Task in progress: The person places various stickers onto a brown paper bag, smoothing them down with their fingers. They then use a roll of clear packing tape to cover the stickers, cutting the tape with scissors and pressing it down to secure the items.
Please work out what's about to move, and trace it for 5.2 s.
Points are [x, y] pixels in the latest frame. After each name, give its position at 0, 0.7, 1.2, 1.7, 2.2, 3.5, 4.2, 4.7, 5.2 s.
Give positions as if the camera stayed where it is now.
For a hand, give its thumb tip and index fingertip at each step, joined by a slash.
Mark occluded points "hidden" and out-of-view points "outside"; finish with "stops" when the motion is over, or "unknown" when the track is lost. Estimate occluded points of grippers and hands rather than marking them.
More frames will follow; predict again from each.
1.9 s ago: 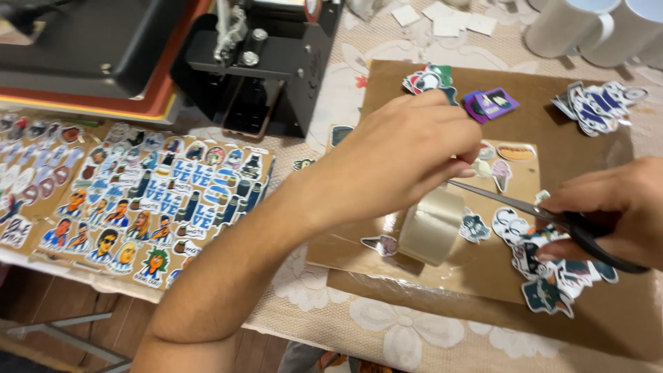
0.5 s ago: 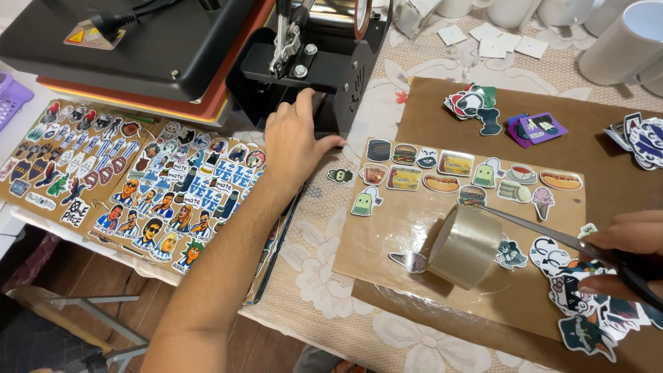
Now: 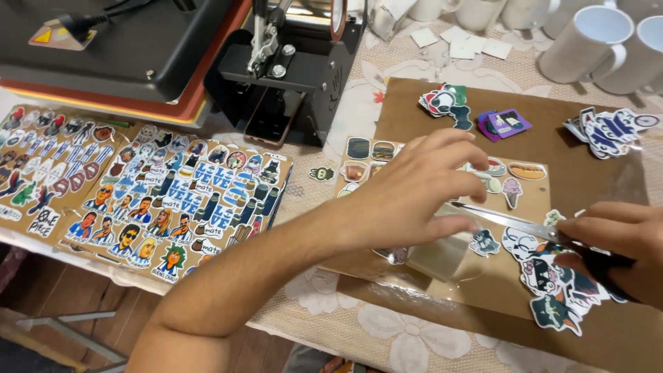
roll of clear packing tape: [442, 247] [442, 237] [440, 237] [442, 236] stops
black-handled scissors: [554, 235] [569, 250] [549, 238] [554, 238] [549, 234] [541, 227] [594, 223] [538, 220] [532, 218]
left hand: [472, 232]/[472, 205] [476, 205]/[466, 204] [474, 199]/[466, 199] [476, 197]/[468, 195] [361, 131]/[347, 127] [432, 219]/[426, 160] [472, 203]/[465, 204] stops
right hand: [562, 259]/[564, 231] [560, 304]/[576, 267] [534, 283]/[543, 249] [539, 279]/[545, 247] [543, 276]/[544, 244] [542, 259]/[546, 224] [580, 258]/[587, 218] [529, 260]/[527, 227] [525, 259]/[519, 225]

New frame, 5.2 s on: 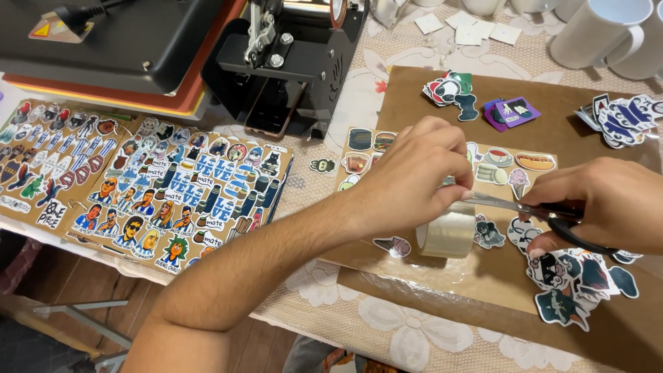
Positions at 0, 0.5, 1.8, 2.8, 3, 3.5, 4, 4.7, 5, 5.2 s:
roll of clear packing tape: [445, 229] [446, 229] [451, 221] [446, 220] [448, 215] [442, 214] [436, 213] [435, 206] stops
black-handled scissors: [539, 211] [537, 215] [532, 210] [543, 221] [500, 217] [479, 213] [527, 207] [550, 210] stops
left hand: [471, 196]/[464, 196] [470, 189]/[467, 189] [322, 96]/[295, 66] [466, 187]/[464, 192] [454, 179]/[479, 165] [469, 175]/[457, 176] [467, 174]/[455, 188] [477, 154]/[460, 168] [480, 153]/[460, 165] [484, 158]/[462, 163]
right hand: [530, 254]/[525, 218] [532, 251]/[530, 218] [539, 247]/[535, 218] [485, 252]/[521, 236] [442, 249]/[482, 234] [425, 231]/[461, 224] [479, 248]/[497, 227] [529, 257]/[541, 218] stops

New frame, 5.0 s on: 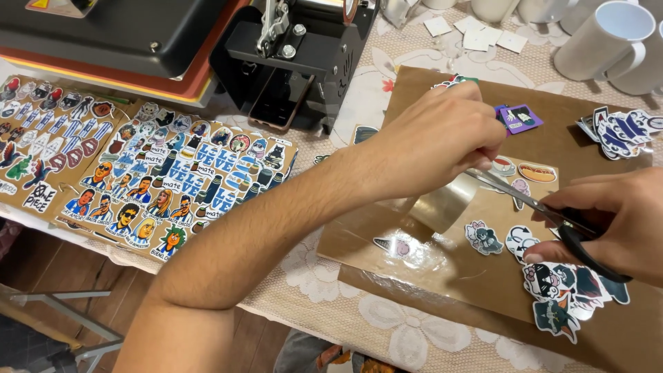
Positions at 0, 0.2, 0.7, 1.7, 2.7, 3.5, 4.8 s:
roll of clear packing tape: [443, 203] [443, 203] [443, 195] [443, 195] [443, 204] [456, 202] [457, 201]
black-handled scissors: [549, 213] [554, 214] [550, 209] [545, 204] [550, 200] [620, 247] [562, 220]
left hand: [489, 156]/[469, 167] [493, 161]/[471, 165] [415, 82]/[400, 79] [335, 65]/[319, 52] [477, 180]/[481, 170] [499, 177]/[487, 174] [503, 171]/[484, 169]
right hand: [526, 257]/[539, 221] [530, 258]/[539, 220] [533, 257]/[543, 218] [531, 250]/[540, 214] [538, 223]/[552, 200] [587, 285]/[616, 239] [535, 257]/[563, 235]

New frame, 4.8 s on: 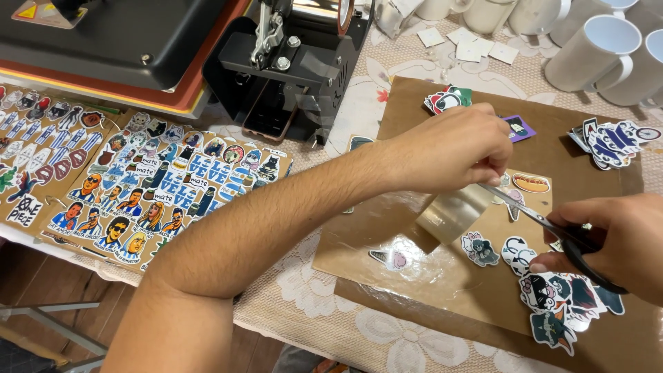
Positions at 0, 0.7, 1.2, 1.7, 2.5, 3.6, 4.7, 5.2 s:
black-handled scissors: [556, 230] [552, 229] [550, 227] [551, 229] [538, 225] [652, 258] outside outside
left hand: [499, 183]/[480, 181] [358, 46]/[338, 46] [346, 56]/[327, 50] [345, 64]/[324, 33] [478, 200]/[485, 192] [477, 192]/[487, 187] [481, 193]/[482, 195] [479, 195]/[482, 193]
right hand: [531, 267]/[558, 245] [531, 267]/[556, 245] [530, 267]/[555, 245] [530, 268]/[556, 246] [557, 249]/[558, 237] [648, 290]/outside [496, 200]/[503, 196] [516, 198]/[546, 184]

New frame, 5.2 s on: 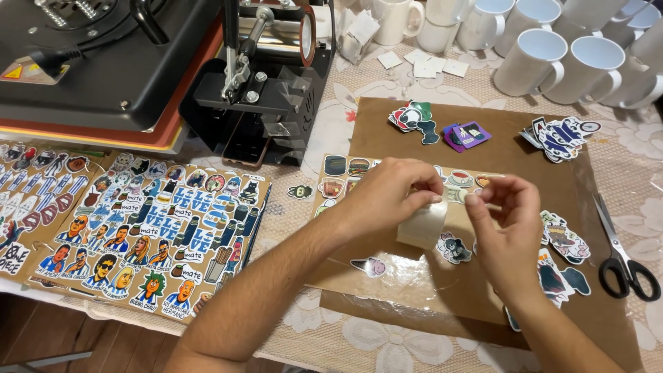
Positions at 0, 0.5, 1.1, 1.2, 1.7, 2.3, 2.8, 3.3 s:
roll of clear packing tape: [422, 223] [424, 223] [424, 223] [425, 224] [521, 201] hidden hidden hidden
left hand: [435, 197]/[436, 195] [438, 200]/[440, 194] [440, 201]/[441, 197] [440, 200]/[440, 195] [441, 193]/[446, 142] [284, 135]/[284, 134] [265, 81]/[273, 83] [268, 87]/[270, 84]
right hand: [469, 196]/[494, 181] [451, 202]/[460, 201] [457, 199]/[468, 197] [447, 215]/[445, 215] [522, 248]/[528, 227] [432, 132]/[426, 106] [279, 67]/[281, 65] [297, 69]/[295, 70]

